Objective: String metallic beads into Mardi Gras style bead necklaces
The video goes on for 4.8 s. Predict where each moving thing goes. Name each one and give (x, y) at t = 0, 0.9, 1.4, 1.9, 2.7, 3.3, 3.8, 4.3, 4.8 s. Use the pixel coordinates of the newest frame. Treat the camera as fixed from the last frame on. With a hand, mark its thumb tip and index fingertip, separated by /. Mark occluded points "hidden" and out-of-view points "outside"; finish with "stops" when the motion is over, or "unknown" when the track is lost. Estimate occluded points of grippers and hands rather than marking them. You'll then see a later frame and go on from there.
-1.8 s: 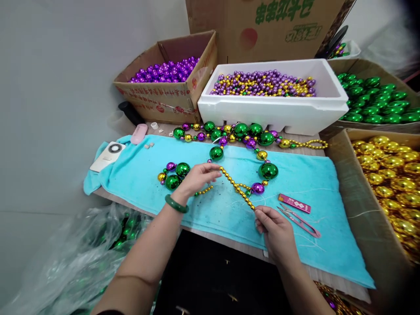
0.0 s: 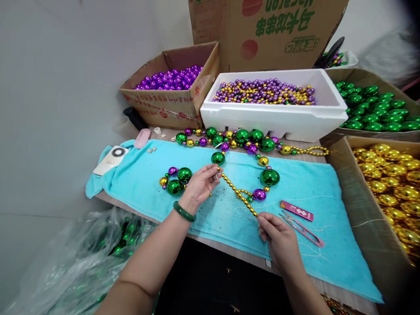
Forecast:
green, purple and gold bead necklace: (226, 171) (231, 174) (229, 186) (224, 183) (219, 174) (225, 175) (233, 179) (234, 177) (223, 173)
long beading needle: (238, 193) (261, 183) (297, 151) hidden hidden (399, 80) outside (317, 184) (317, 185)
left hand: (217, 169)/(217, 167) (270, 165)/(270, 167) (319, 109)/(325, 87) (277, 208)/(282, 213) (266, 196)/(275, 204) (327, 211)/(326, 208) (305, 210)/(300, 217) (251, 174)/(250, 178) (262, 186)/(264, 189)
right hand: (258, 217)/(257, 217) (268, 208)/(266, 201) (278, 187)/(272, 186) unknown

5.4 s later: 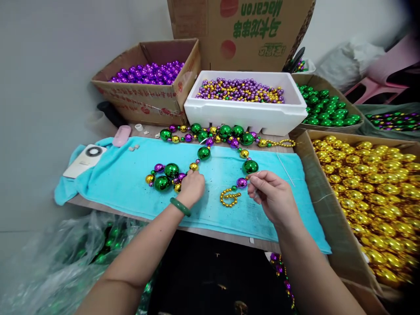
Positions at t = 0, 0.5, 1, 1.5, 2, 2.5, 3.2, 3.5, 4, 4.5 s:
green, purple and gold bead necklace: (207, 166) (207, 166) (210, 163) (219, 166) (221, 167) (223, 165) (223, 165) (222, 164) (219, 165) (217, 165)
pink thread snips: (282, 211) (282, 211) (279, 209) (277, 208) (276, 207) (286, 210) (265, 204) (268, 207) (269, 208) (296, 201)
left hand: (202, 183)/(202, 186) (195, 155)/(192, 158) (236, 168)/(235, 169) (245, 175)/(241, 178) (247, 179)/(245, 183) (247, 171)/(242, 172) (249, 184)/(244, 186) (251, 192)/(245, 192) (251, 193)/(246, 194) (242, 184)/(239, 187)
right hand: (251, 177)/(252, 180) (262, 176)/(263, 176) (247, 170)/(249, 172) (260, 161)/(261, 163) (275, 208)/(277, 207) (285, 199)/(269, 200) (261, 187)/(253, 194) (262, 189)/(253, 198) (262, 191)/(256, 199) (283, 195)/(282, 199)

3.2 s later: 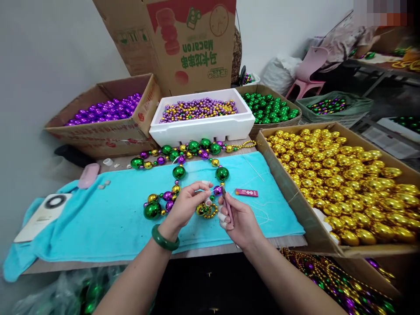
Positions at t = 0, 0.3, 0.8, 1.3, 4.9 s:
pink thread snips: (228, 208) (229, 210) (232, 210) (259, 195) (258, 210)
left hand: (213, 193)/(210, 196) (215, 200)/(212, 202) (216, 201)/(214, 203) (207, 195)/(207, 198) (122, 171)/(123, 173)
right hand: (224, 192)/(220, 201) (225, 194)/(220, 204) (227, 195)/(224, 205) (249, 194)/(251, 197) unknown

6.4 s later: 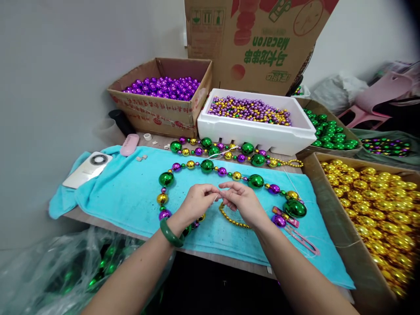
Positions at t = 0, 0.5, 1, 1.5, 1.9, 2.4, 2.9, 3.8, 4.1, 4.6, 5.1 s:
left hand: (218, 196)/(222, 199) (222, 192)/(221, 199) (219, 192)/(216, 198) (217, 202)/(226, 192) (219, 202)/(229, 197) (225, 205)/(228, 204) (226, 201)/(222, 204) (228, 208)/(226, 204) (226, 204)/(228, 205) (225, 199)/(223, 198) (226, 202)/(230, 197)
right hand: (220, 191)/(221, 189) (222, 191)/(223, 194) (224, 200)/(217, 197) (230, 203)/(231, 205) (230, 202)/(237, 207) (230, 202)/(235, 207) (231, 200)/(230, 204) (228, 197)/(231, 200) (230, 196)/(232, 199) (235, 193)/(236, 196) (231, 194)/(234, 197)

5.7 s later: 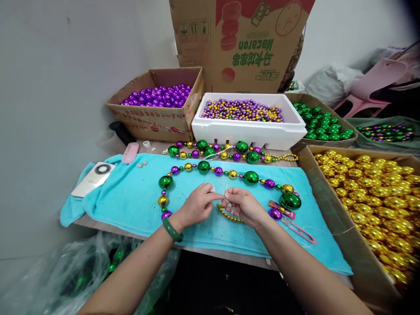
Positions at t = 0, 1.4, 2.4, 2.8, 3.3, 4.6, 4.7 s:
green, purple and gold bead necklace: (220, 178) (220, 177) (219, 180) (218, 181) (214, 187) (216, 184) (215, 184)
left hand: (209, 202)/(225, 199) (216, 209)/(222, 203) (213, 195)/(219, 199) (201, 202)/(208, 201) (206, 214)/(213, 222) (211, 202)/(214, 208) (205, 194)/(209, 200)
right hand: (223, 195)/(227, 198) (221, 196)/(224, 199) (222, 197)/(226, 200) (242, 193)/(246, 195) (230, 194)/(233, 195) (226, 196)/(231, 195) (224, 193)/(229, 192)

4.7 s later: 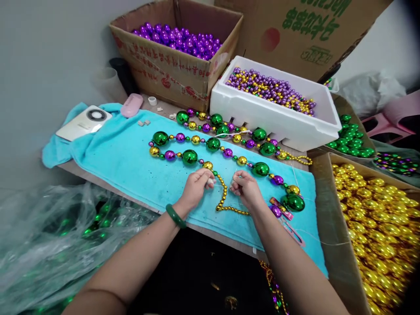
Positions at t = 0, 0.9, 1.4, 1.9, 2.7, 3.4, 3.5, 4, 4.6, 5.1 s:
left hand: (212, 174)/(214, 181) (211, 180)/(214, 187) (216, 191)/(220, 194) (209, 192)/(213, 195) (209, 177)/(208, 184) (213, 182)/(213, 187) (215, 186)/(215, 189) (217, 193)/(217, 196) (217, 194)/(215, 199) (218, 193)/(213, 199)
right hand: (232, 177)/(236, 178) (221, 174)/(225, 177) (218, 172)/(221, 175) (221, 172)/(225, 174) (219, 176)/(222, 177) stops

